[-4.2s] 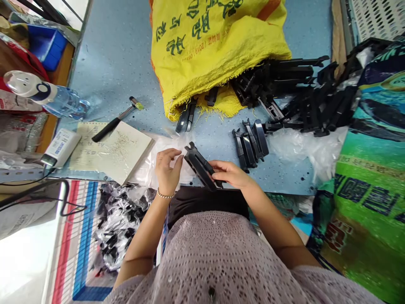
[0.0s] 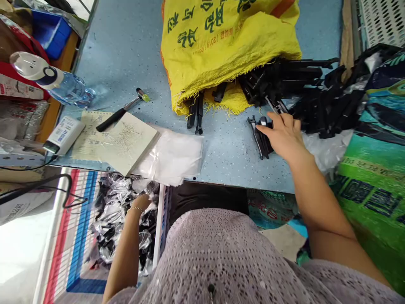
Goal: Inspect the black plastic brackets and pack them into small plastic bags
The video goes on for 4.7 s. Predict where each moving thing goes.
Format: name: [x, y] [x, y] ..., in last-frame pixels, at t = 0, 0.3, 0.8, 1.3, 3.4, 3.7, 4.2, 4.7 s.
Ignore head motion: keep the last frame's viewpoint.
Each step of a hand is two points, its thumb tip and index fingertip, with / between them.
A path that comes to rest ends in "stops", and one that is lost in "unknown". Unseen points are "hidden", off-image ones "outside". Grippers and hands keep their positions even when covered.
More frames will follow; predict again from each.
black plastic bracket: [262, 138] [225, 147] [202, 145] [199, 164] hidden hidden hidden hidden
black plastic bracket: [196, 113] [196, 113] [196, 113] [196, 113] [196, 113] [197, 114] [223, 143] [213, 128]
small clear plastic bag: [178, 155] [182, 149] [177, 152] [184, 149] hidden hidden hidden hidden
left hand: [158, 199]/[156, 203] [188, 166]/[188, 163] [188, 155]/[185, 155] [176, 157]/[182, 143] unknown
right hand: [263, 131]/[258, 128] [241, 149]/[235, 146] [211, 160]/[202, 156] [211, 177]/[204, 162] [203, 129]/[204, 127] [201, 132]/[205, 137] [225, 127]/[227, 134] [217, 153]/[222, 163]

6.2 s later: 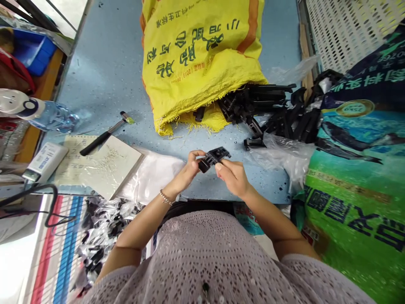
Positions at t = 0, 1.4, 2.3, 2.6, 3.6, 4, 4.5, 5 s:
black plastic bracket: [213, 158] [229, 182] stops
black plastic bracket: hidden [198, 163] [210, 180] [219, 181] stops
black plastic bracket: hidden hidden [237, 108] [218, 140] [197, 173] [208, 178] stops
black plastic bracket: hidden hidden hidden hidden [215, 113] [202, 156] [192, 164] [193, 173]
left hand: [192, 155]/[207, 152] [199, 149]/[200, 153] [212, 167]/[200, 151] [205, 148]/[206, 144] [201, 165]/[194, 155] [192, 149]/[200, 144] [193, 151]/[194, 155] [198, 165]/[187, 150]
right hand: [217, 164]/[221, 177] [199, 140]/[206, 145] [245, 116]/[251, 106] [227, 157]/[223, 144] [215, 121]/[219, 121] [212, 153]/[211, 163] [197, 151]/[200, 158] [199, 127]/[205, 134]

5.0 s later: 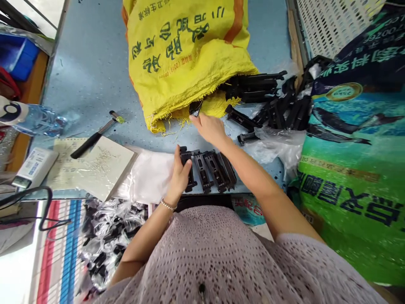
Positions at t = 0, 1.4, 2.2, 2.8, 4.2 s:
black plastic bracket: [196, 107] [178, 168] [175, 174] [172, 171] [174, 169]
left hand: [191, 161]/[180, 147] [177, 158]/[182, 162] unknown
right hand: [190, 122]/[197, 129] [195, 176]/[201, 181] [184, 191]/[193, 202] [203, 173]/[197, 164] [178, 188]/[174, 187]

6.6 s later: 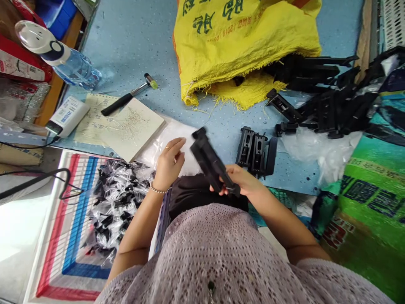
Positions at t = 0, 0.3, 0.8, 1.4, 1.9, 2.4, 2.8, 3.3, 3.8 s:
black plastic bracket: [244, 149] [244, 149] [244, 149] [237, 151] [225, 132] [204, 159] [196, 156] [201, 147] [187, 150]
black plastic bracket: [213, 162] [198, 151] [108, 213] hidden hidden hidden hidden hidden hidden
small clear plastic bag: [184, 148] [194, 147] [109, 209] hidden hidden hidden hidden hidden hidden
small clear plastic bag: hidden hidden [183, 148] [183, 148] [189, 146] [188, 140] [182, 152] [194, 144] [183, 146]
left hand: [179, 153]/[186, 140] [197, 178]/[212, 166] [115, 226]/[118, 217] [148, 195]/[150, 194] [192, 151]/[191, 153] [177, 151]/[184, 136] [193, 170]/[203, 159] [193, 178]/[206, 166] [189, 173]/[195, 170]
right hand: [216, 172]/[214, 178] [204, 164]/[204, 167] [251, 141]/[243, 135] [245, 141]/[245, 142] [231, 151]/[221, 148] [216, 174]/[210, 160] [212, 165]/[203, 157] [204, 163]/[205, 146] [193, 153]/[187, 140]

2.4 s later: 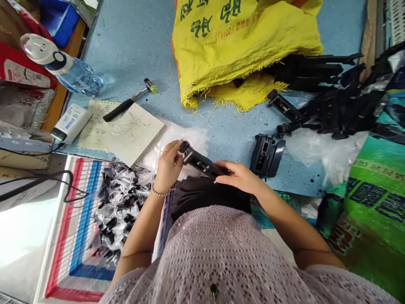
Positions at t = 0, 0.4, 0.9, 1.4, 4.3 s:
black plastic bracket: [204, 164] [196, 162] [201, 155] [187, 157] hidden
small clear plastic bag: [189, 144] [183, 156] [194, 148] [184, 150] hidden
left hand: [177, 155]/[184, 140] [194, 174]/[203, 164] [193, 182]/[206, 171] [190, 177]/[196, 174] unknown
right hand: [216, 178]/[210, 164] [212, 170]/[204, 161] [205, 167]/[206, 150] [193, 157]/[187, 144] [191, 174]/[186, 166]

